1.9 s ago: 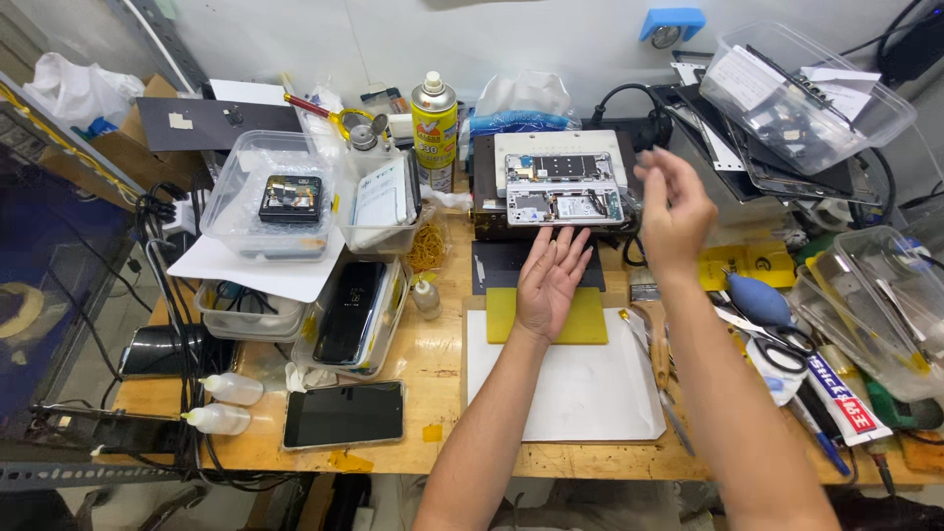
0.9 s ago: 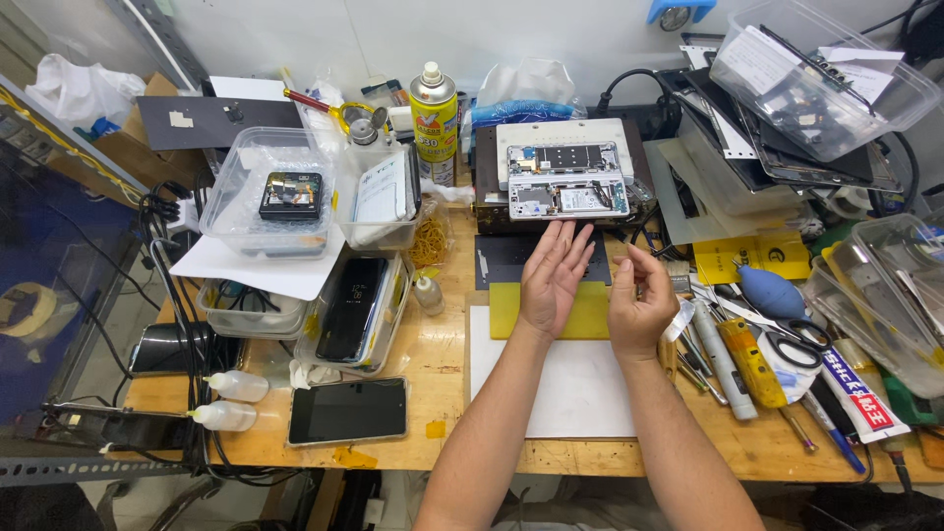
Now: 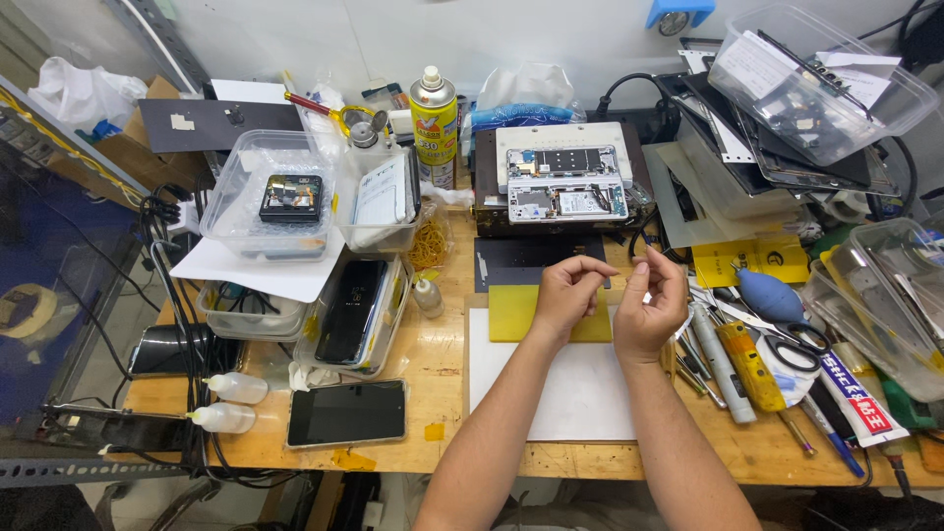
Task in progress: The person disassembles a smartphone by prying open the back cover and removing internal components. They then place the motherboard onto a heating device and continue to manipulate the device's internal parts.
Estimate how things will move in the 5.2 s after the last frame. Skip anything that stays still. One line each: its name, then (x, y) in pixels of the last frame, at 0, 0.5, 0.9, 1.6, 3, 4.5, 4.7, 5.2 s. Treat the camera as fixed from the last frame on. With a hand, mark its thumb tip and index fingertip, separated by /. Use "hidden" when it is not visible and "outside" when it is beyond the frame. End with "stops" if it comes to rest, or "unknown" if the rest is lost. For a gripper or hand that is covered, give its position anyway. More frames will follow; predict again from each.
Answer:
left hand: (606, 275)/(611, 267) (617, 263)/(599, 264) (605, 269)/(610, 254) (582, 263)/(593, 243) (568, 254)/(581, 224) (576, 255)/(580, 245) (576, 256)/(583, 245) (589, 265)/(608, 251)
right hand: (649, 265)/(652, 251) (656, 268)/(652, 252) (695, 259)/(684, 242) (576, 175)/(565, 154) (625, 160)/(611, 150) (555, 165)/(550, 156) stops

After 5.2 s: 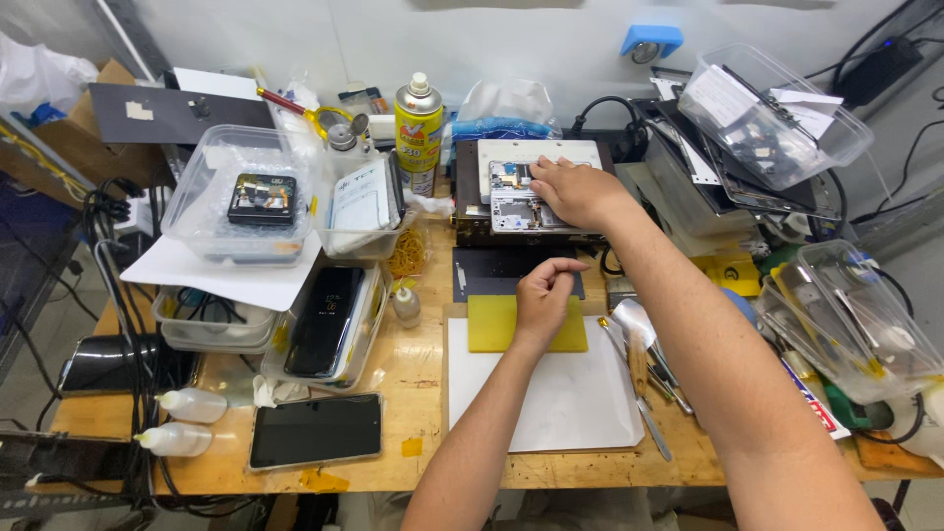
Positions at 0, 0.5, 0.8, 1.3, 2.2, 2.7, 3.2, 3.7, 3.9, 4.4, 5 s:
left hand: (567, 275)/(586, 262) (575, 275)/(587, 262) (589, 282)/(588, 275) (576, 280)/(588, 276) (550, 264)/(537, 237) stops

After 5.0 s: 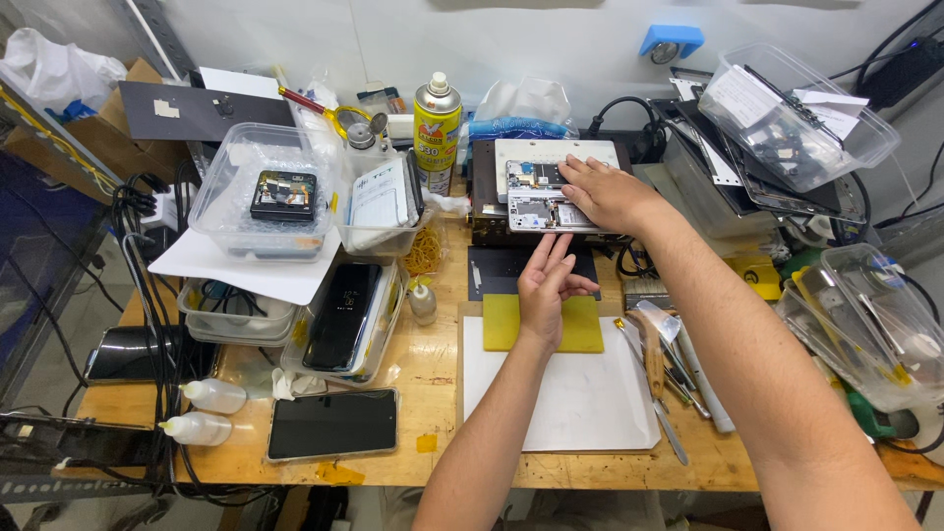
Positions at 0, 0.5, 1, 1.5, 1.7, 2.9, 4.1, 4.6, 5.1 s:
right hand: (563, 187)/(558, 168) (564, 186)/(558, 167) (545, 177)/(542, 156) (503, 171)/(502, 167) (504, 169)/(505, 167) (576, 166)/(577, 165) stops

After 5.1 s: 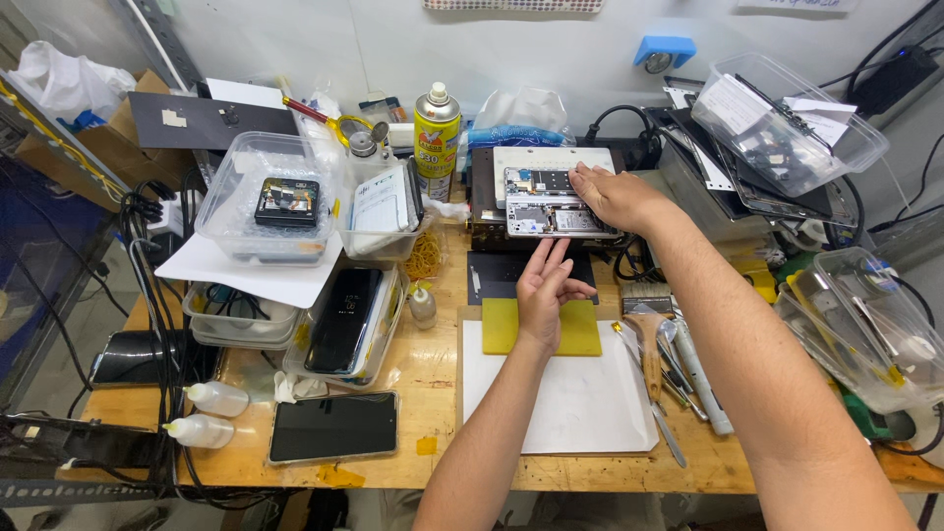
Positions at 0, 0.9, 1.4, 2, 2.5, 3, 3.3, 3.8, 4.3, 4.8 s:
right hand: (573, 175)/(575, 176) (568, 174)/(570, 178) (540, 182)/(535, 174) (542, 181)/(535, 174) (542, 183)/(537, 174) (516, 176)/(510, 152) (508, 168)/(509, 151) (508, 168)/(509, 151) (535, 146)/(535, 126) (604, 154)/(593, 139)

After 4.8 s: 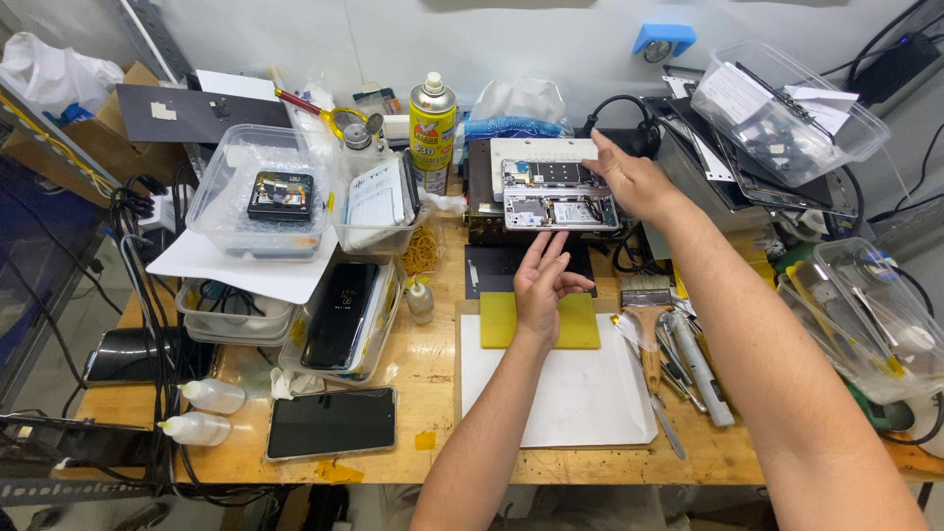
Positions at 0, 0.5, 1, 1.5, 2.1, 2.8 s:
right hand: (602, 146)/(591, 130) (594, 164)/(585, 144) (592, 164)/(585, 145) (518, 191)/(510, 176) (501, 195)/(501, 183) (493, 188)/(497, 176)

